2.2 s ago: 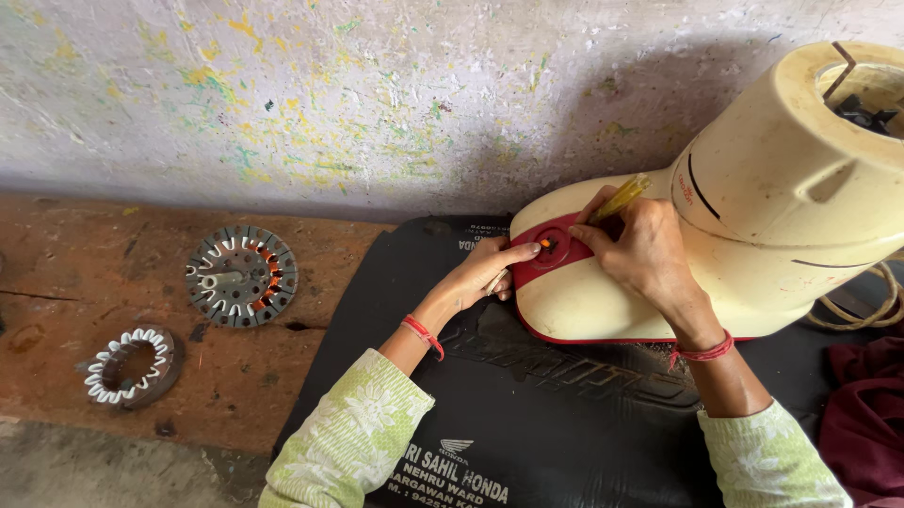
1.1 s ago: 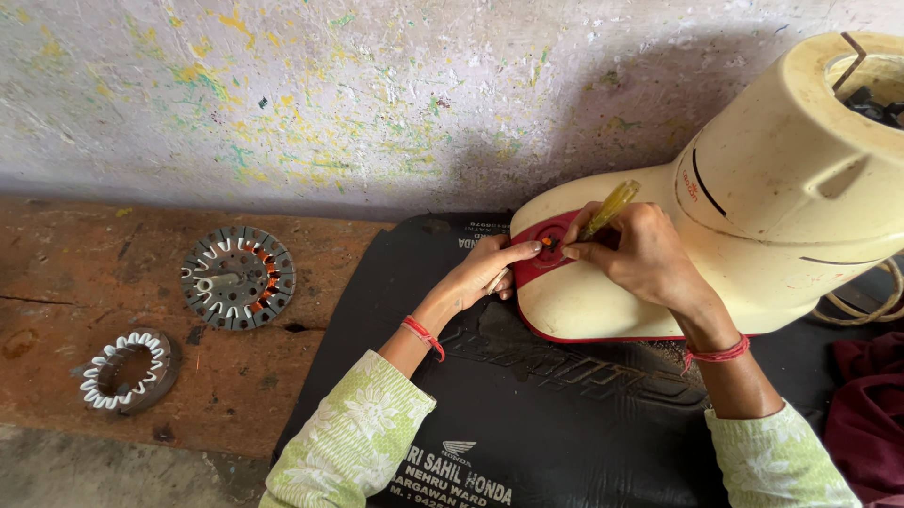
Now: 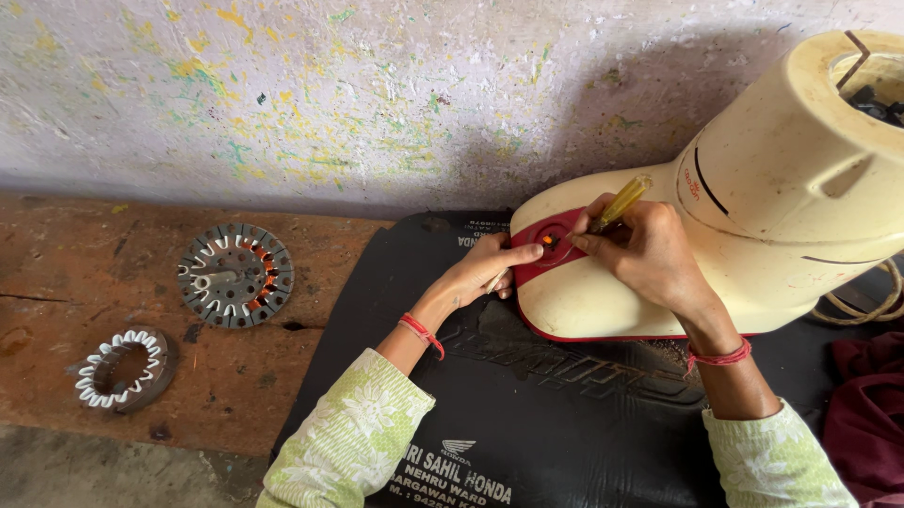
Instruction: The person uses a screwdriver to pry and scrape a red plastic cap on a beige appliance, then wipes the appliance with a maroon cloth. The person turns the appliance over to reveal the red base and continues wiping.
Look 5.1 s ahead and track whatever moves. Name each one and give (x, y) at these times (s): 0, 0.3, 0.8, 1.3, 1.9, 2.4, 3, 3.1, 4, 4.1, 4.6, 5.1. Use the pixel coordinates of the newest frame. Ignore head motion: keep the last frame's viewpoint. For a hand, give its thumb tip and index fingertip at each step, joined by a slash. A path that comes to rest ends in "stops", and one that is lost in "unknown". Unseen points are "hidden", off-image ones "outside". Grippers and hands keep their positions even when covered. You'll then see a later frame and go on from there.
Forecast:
yellow-handled screwdriver: (609, 212) (611, 213) (606, 222) (627, 213) (618, 208) (620, 204) (614, 211) (613, 210) (627, 201) (626, 200) (549, 178) (524, 175)
left hand: (538, 249)/(530, 256) (540, 265)/(535, 249) (539, 258)/(534, 250) (537, 259)/(534, 252) (538, 258)/(534, 250) (539, 257)/(533, 250) (540, 258)/(536, 249) (540, 259)/(536, 250) (532, 241)/(531, 254) (528, 237)/(530, 255) (499, 212)/(518, 249) (511, 232)/(522, 247)
right hand: (580, 240)/(584, 234) (582, 241)/(585, 233) (574, 254)/(576, 241) (596, 235)/(600, 229) (591, 234)/(600, 221) (592, 226)/(598, 218) (587, 235)/(594, 224) (588, 231)/(595, 221) (596, 215)/(601, 212) (592, 215)/(600, 211) (536, 209)/(545, 200) (513, 207)/(531, 194)

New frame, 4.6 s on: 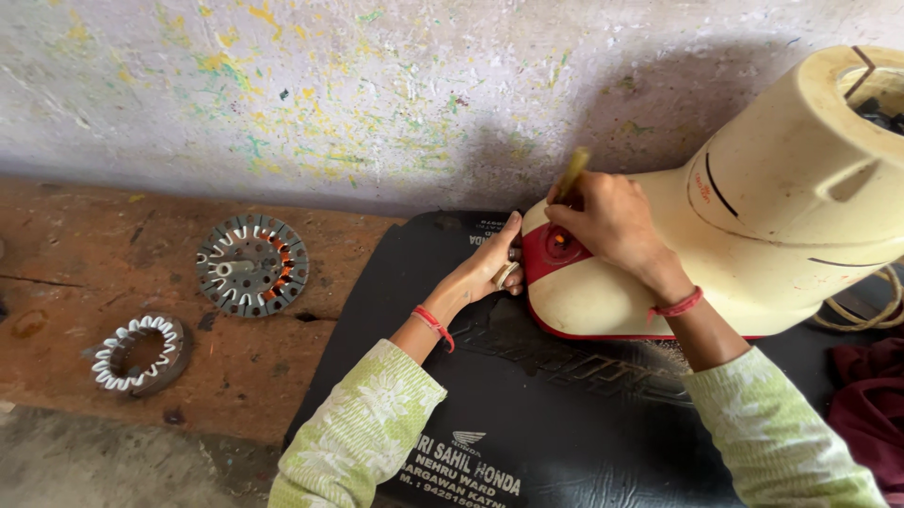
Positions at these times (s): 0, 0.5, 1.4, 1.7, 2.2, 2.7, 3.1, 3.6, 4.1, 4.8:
yellow-handled screwdriver: (568, 181) (543, 177) (552, 175) (551, 176) (542, 180) (532, 192) (539, 184) (536, 191) (538, 197) (548, 185)
left hand: (515, 213)/(533, 250) (526, 233)/(536, 248) stops
right hand: (554, 211)/(563, 202) (531, 208)/(549, 196) (540, 204)/(551, 192) (538, 206)/(552, 195) (537, 207)/(546, 200) (531, 225)/(544, 212) (536, 208)/(540, 199) (533, 219)/(544, 204) (534, 222)/(541, 211) (543, 206)/(548, 199)

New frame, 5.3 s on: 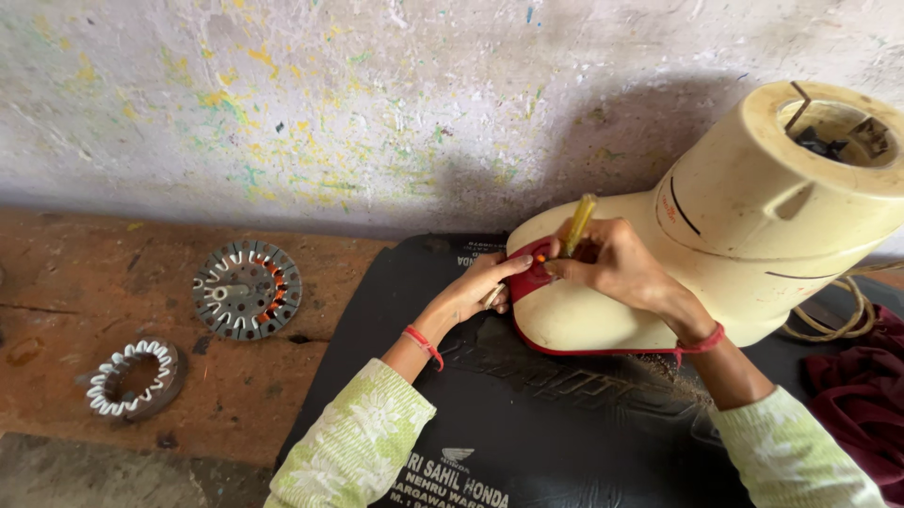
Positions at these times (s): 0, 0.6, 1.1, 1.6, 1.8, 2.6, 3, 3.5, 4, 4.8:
yellow-handled screwdriver: (575, 231) (584, 238) (556, 246) (528, 250) (542, 230) (596, 204) (598, 223) (591, 236) (596, 232) (601, 214)
left hand: (526, 258)/(528, 273) (531, 260)/(528, 273) (531, 260)/(526, 275) (507, 242)/(516, 270) (515, 247)/(521, 271) (530, 261)/(529, 275) stops
right hand: (552, 271)/(554, 257) (564, 263)/(567, 260) (542, 273)/(544, 263) (526, 273)/(526, 265) (543, 259)/(542, 257) (568, 228)/(575, 218) (573, 236)/(583, 231) (563, 260)/(572, 253) (569, 254)/(577, 248) (569, 245)/(581, 235)

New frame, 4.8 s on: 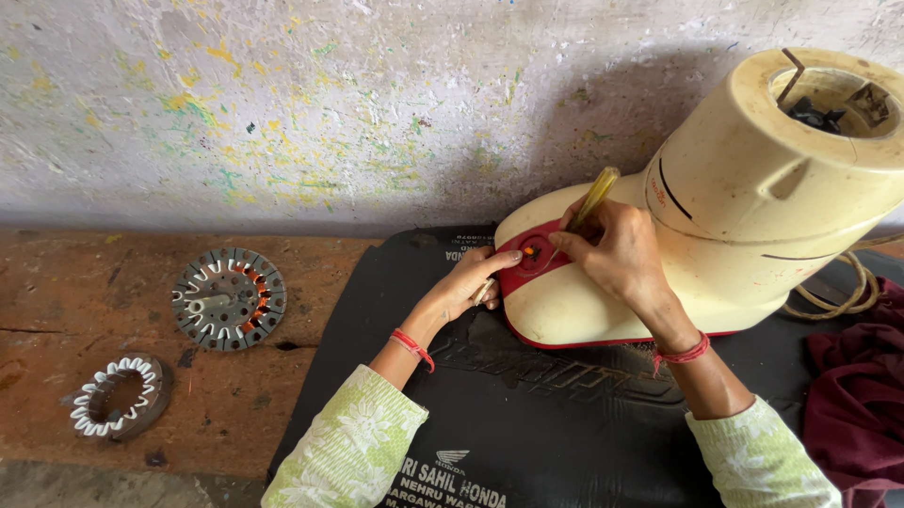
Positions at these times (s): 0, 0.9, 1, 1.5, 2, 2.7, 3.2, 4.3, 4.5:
yellow-handled screwdriver: (588, 203) (583, 192) (616, 220) (640, 313) (655, 310) (655, 304) (630, 300) (613, 195) (618, 198)
small cream plastic knob: (483, 291) (484, 292) (481, 292) hidden hidden hidden (548, 383) stops
left hand: (517, 253)/(516, 268) (516, 254)/(515, 267) (515, 254)/(516, 266) (514, 254)/(498, 282) (604, 374)/(593, 376) (623, 385)/(623, 373) (590, 279)/(592, 256) (618, 197)/(627, 191) (618, 199)/(626, 193)
right hand: (556, 238)/(568, 226) (557, 208)/(561, 199) (579, 216)/(585, 210) (606, 281)/(619, 277) (622, 282)/(638, 280) (621, 282)/(646, 276) (612, 298)/(640, 294) (591, 305)/(590, 302) (591, 304)/(588, 304)

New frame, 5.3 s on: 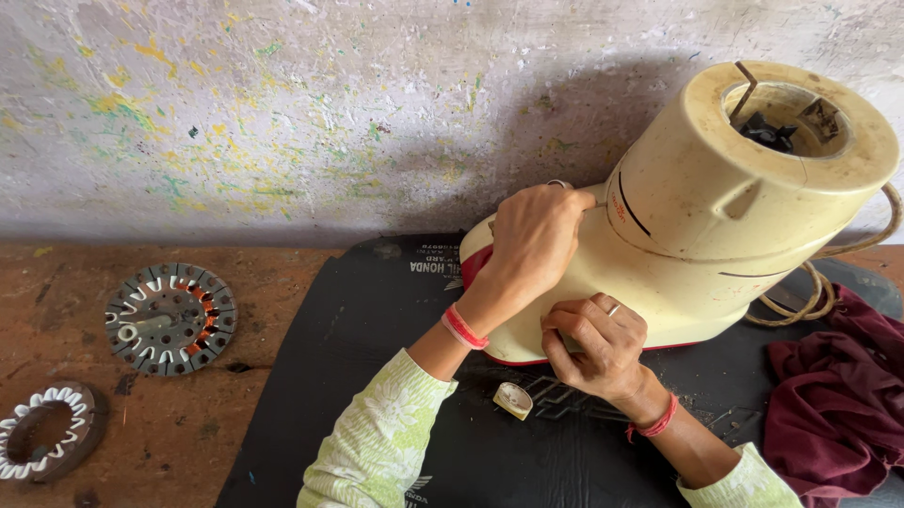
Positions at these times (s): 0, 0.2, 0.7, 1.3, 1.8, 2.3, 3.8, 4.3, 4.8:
yellow-handled screwdriver: (595, 206) (566, 208) (497, 213) (497, 220) (611, 233) (599, 209) (644, 271) (604, 242) (598, 239)
left hand: (574, 213)/(587, 205) (571, 219)/(594, 215) (580, 217)/(581, 225) (580, 216)/(578, 227) (593, 231)/(602, 231) (576, 213)/(592, 203) (643, 273)/(643, 266) (609, 246)/(613, 240) (603, 242)/(604, 240)

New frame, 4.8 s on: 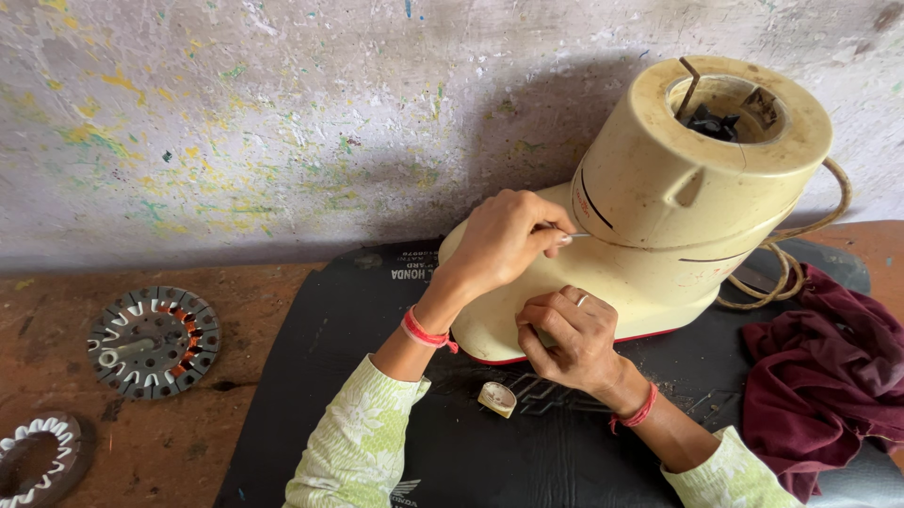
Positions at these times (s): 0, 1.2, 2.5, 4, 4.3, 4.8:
yellow-handled screwdriver: (562, 233) (609, 249) (578, 239) (487, 220) (509, 235) (499, 230)
left hand: (567, 236)/(568, 234) (609, 249)/(609, 243) (583, 239)/(583, 231) (579, 235)/(584, 234) (602, 253)/(616, 245) (604, 251)/(606, 245)

